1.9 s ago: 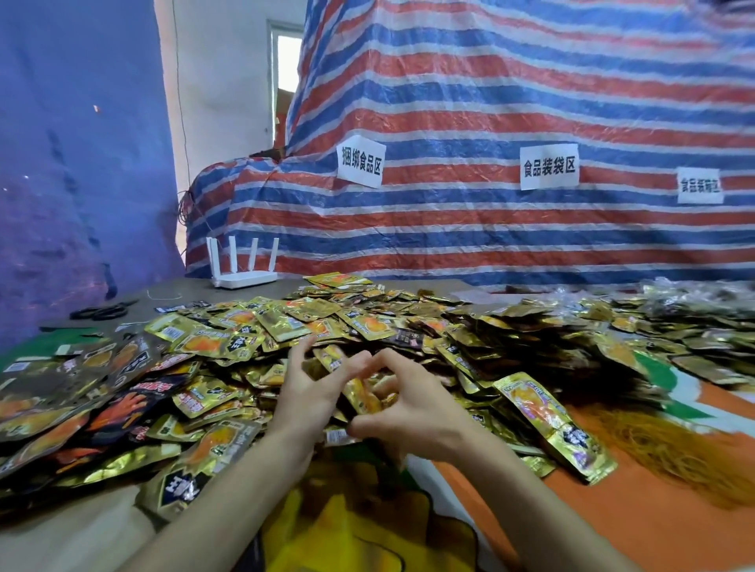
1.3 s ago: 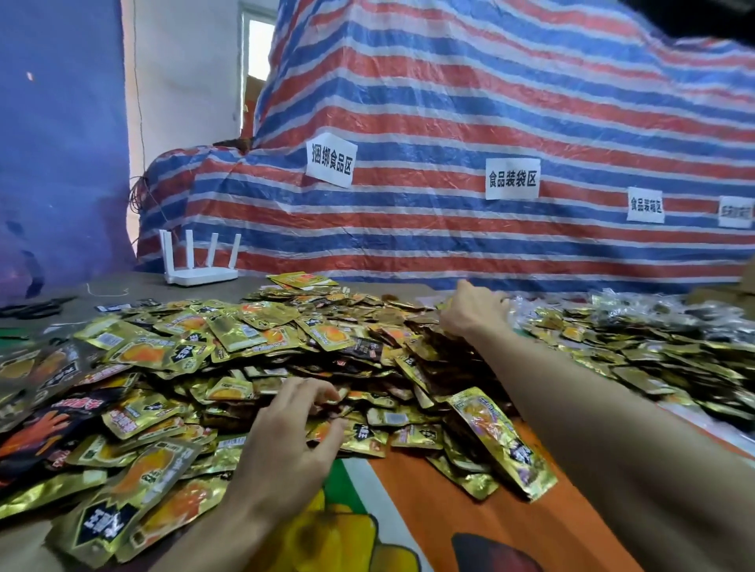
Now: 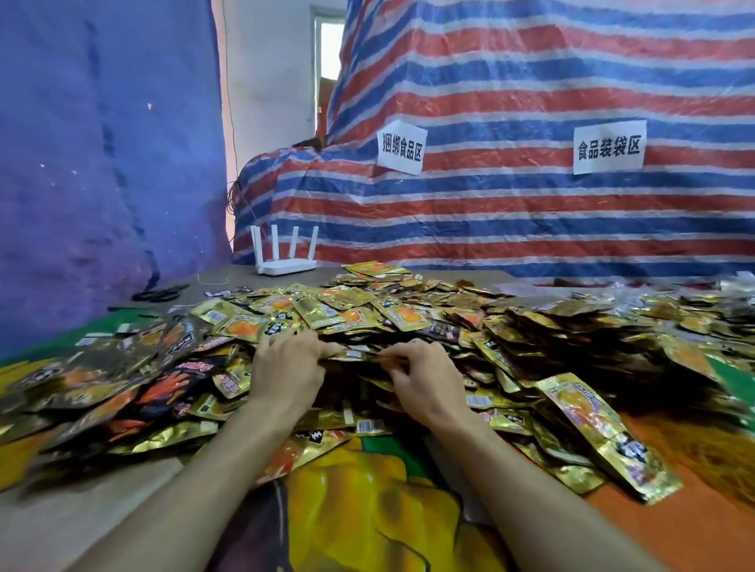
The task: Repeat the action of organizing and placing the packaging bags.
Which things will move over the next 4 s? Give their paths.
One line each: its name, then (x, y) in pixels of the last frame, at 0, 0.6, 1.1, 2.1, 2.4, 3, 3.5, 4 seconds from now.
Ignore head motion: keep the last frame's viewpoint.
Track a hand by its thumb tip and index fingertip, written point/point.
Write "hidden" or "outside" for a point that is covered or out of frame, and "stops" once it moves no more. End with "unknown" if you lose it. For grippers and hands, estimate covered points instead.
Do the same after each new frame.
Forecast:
second bundle of gold snack packets: (357, 355) (382, 316) (376, 324) (392, 365) (381, 342) (385, 334) (408, 331) (411, 328)
gold snack packet with orange picture: hidden (309, 300) (279, 316) (307, 451) stops
left hand: (319, 354)/(345, 334) (299, 291)/(308, 295) (295, 310)/(291, 300) (357, 392)/(322, 337) (340, 340)/(311, 321) (350, 328)/(338, 323) (348, 339)/(340, 368) (347, 340)/(358, 350)
right hand: (388, 354)/(377, 348) (439, 304)/(447, 296) (440, 301)/(454, 299) (369, 359)/(376, 356) (376, 336)/(378, 334) (375, 339)/(382, 325) (390, 347)/(407, 328) (401, 330)/(426, 322)

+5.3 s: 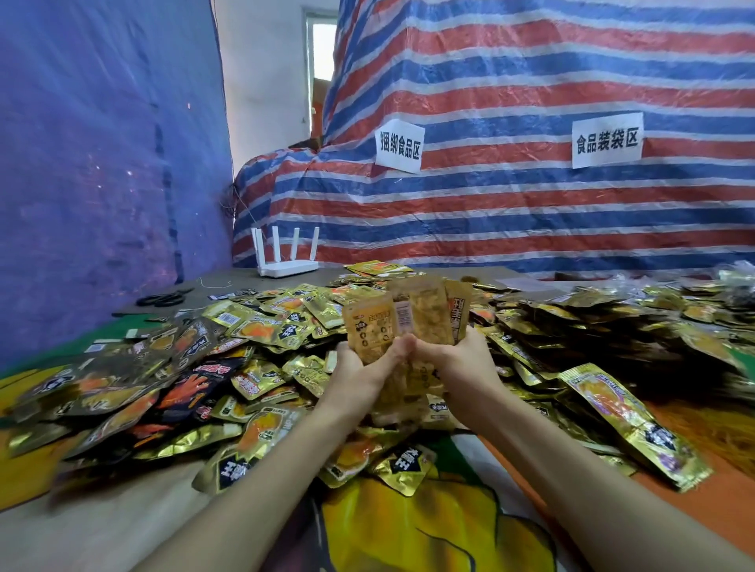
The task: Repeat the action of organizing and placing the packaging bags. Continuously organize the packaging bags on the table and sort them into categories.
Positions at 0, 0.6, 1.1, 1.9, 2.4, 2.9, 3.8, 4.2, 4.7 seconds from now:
second bundle of gold snack packets: (403, 331) (399, 335) (406, 336) (421, 355) (413, 350) (416, 353) (417, 355) (383, 341) (350, 355)
yellow rubber band: hidden hidden hidden hidden hidden hidden outside (487, 321) (391, 348)
left hand: (419, 340)/(382, 339) (411, 338)/(387, 313) (414, 364)/(400, 334) (433, 392)/(425, 360) (434, 377)/(421, 338) (424, 381)/(429, 345) (428, 385)/(430, 356) (419, 366)/(431, 346) (376, 358)/(383, 342)
right hand: (400, 343)/(404, 327) (432, 343)/(418, 322) (440, 309)/(393, 331) (422, 311)/(401, 347) (529, 353)/(517, 346) outside outside (482, 324)/(483, 318) (399, 352)/(395, 348)

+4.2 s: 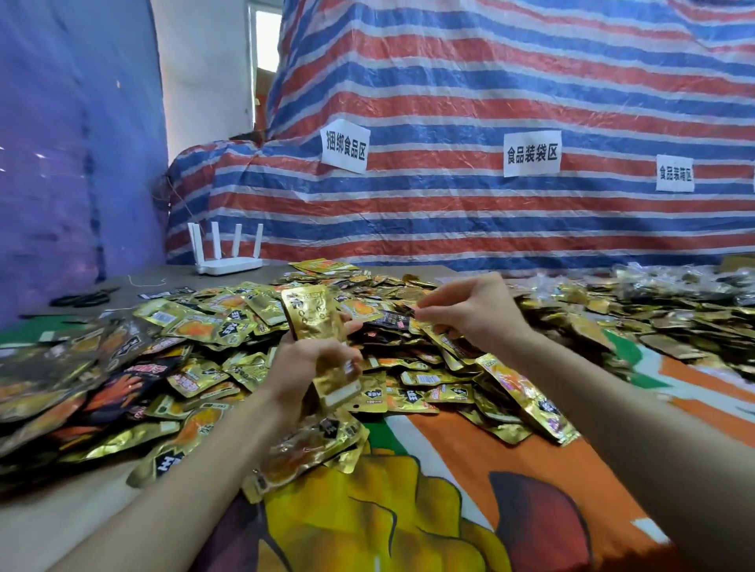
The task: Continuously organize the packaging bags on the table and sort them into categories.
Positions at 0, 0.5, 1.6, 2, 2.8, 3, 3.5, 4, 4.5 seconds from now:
second bundle of gold snack packets: (320, 334) (287, 349) (257, 324) (282, 326) (295, 335) (305, 324) (424, 267) (455, 279) (485, 291)
yellow rubber band: (413, 314) (329, 341) (296, 346) (295, 333) (303, 337) hidden hidden hidden hidden
left hand: (352, 356)/(364, 338) (314, 350)/(321, 336) (286, 310)/(295, 311) (302, 310)/(326, 300) (323, 321)/(340, 322) (338, 321)/(350, 327) (372, 324)/(365, 316) (336, 327)/(336, 321) (351, 425)/(311, 402)
right hand: (409, 317)/(409, 312) (337, 344)/(333, 341) (277, 374)/(298, 327) (284, 373)/(300, 313) (291, 382)/(307, 316) (305, 373)/(317, 311) (420, 285)/(441, 253) (459, 282)/(484, 279) (355, 369)/(381, 373)

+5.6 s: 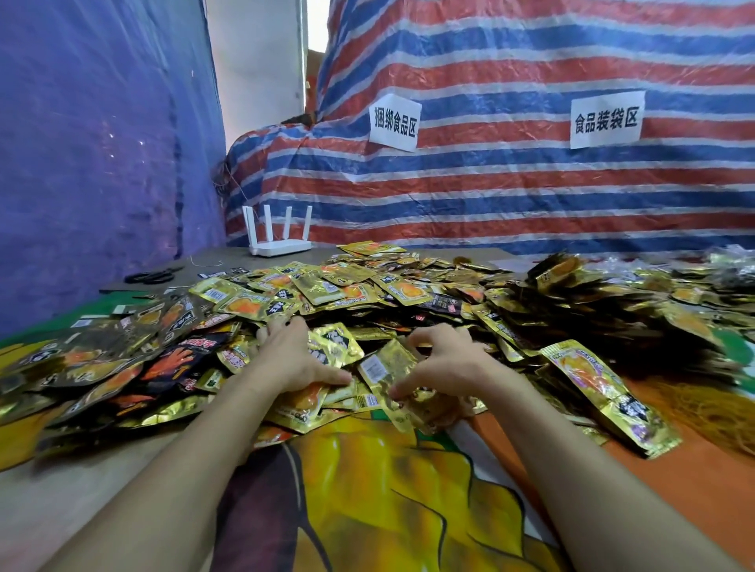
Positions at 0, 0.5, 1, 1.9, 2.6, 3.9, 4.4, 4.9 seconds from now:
third bundle of gold snack packets: (316, 375) (305, 356) (310, 319) (321, 337) (376, 314) (390, 348) (384, 355) (376, 354)
left hand: (354, 375)/(303, 325) (327, 357)/(274, 321) (327, 308)/(298, 300) (333, 302)/(301, 302) (367, 319)/(353, 291) (410, 372)/(415, 343) (399, 373)/(408, 371) (405, 374)/(412, 344)
right hand: (384, 390)/(398, 352) (377, 366)/(388, 334) (387, 353)/(403, 324) (342, 375)/(348, 344) (363, 331)/(368, 301) (427, 277)/(391, 297) (403, 284)/(383, 302) (514, 332)/(511, 344)

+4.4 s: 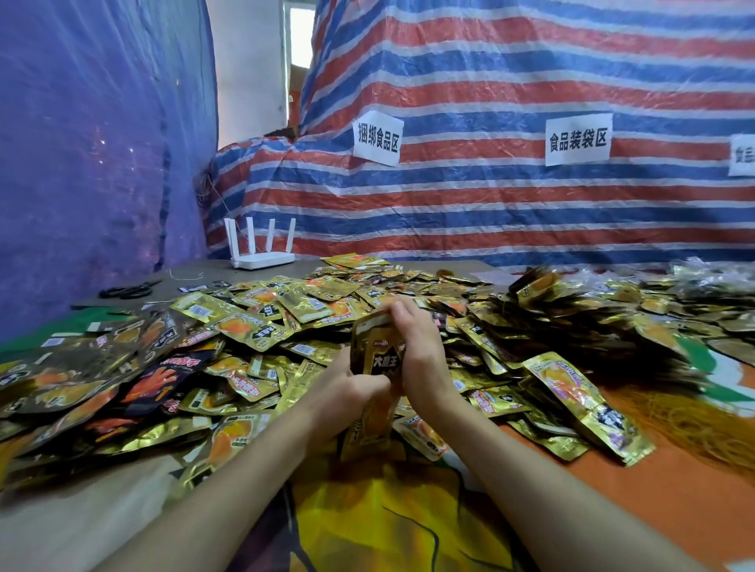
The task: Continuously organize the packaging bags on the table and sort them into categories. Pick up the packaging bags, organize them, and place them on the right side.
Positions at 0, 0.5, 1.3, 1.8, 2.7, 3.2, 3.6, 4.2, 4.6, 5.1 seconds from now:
third bundle of gold snack packets: (375, 372) (367, 370) (363, 372) (361, 371) (352, 368) (347, 378) (335, 370) (339, 346) (335, 327) (339, 336)
yellow rubber band: hidden hidden hidden (694, 386) (378, 346) (390, 342) (373, 341) (333, 363) (345, 337) (348, 334)
left hand: (390, 389)/(398, 386) (396, 390)/(402, 359) (388, 392)/(400, 362) (387, 390)/(391, 357) (374, 374)/(381, 368) (362, 364)/(376, 353) (343, 351)/(354, 342) (341, 316)/(358, 323) (342, 311)/(375, 307) (342, 309)/(382, 304)
right hand: (393, 301)/(373, 318) (500, 346)/(497, 358) (718, 405)/(713, 403) (708, 380)/(713, 380) (377, 341)/(383, 352) (433, 318)/(431, 321) (395, 333)/(387, 304) (320, 382)/(331, 331) (334, 380)/(347, 345) (386, 346)/(366, 346)

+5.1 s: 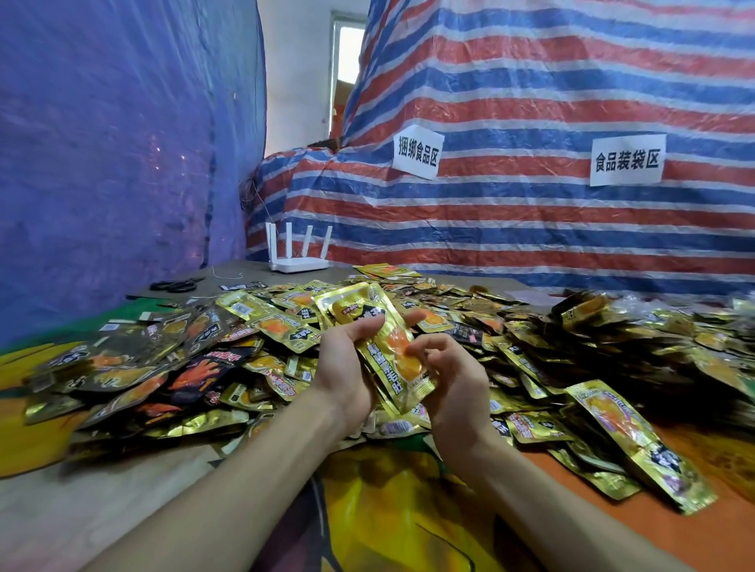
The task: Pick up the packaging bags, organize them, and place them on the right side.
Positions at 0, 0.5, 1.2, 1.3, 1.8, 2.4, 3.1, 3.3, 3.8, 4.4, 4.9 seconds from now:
third bundle of gold snack packets: (377, 344) (383, 351) (466, 290) (486, 284) hidden hidden hidden hidden hidden hidden hidden
black and red snack packet bunched with gold packets: hidden hidden hidden hidden hidden hidden (427, 349) (431, 378) (425, 381) (438, 371) (434, 370)
left hand: (383, 317)/(423, 315) (391, 328)/(426, 327) (385, 329)/(386, 336) (378, 328)/(380, 336) (371, 333)/(376, 330) (341, 366)/(324, 325) (410, 418)/(379, 379) (404, 417)/(388, 369) (362, 377)/(367, 363) (401, 426)/(375, 351) (417, 422)/(382, 355)
right hand: (425, 358)/(405, 357) (422, 347)/(427, 336) (455, 311)/(478, 283) (482, 287)/(496, 270) (476, 303)/(483, 295) (427, 341)/(408, 329) (421, 328)/(430, 345) (412, 363)/(435, 363) (413, 366)/(424, 369) (432, 349)/(439, 347) (434, 354)/(423, 353)

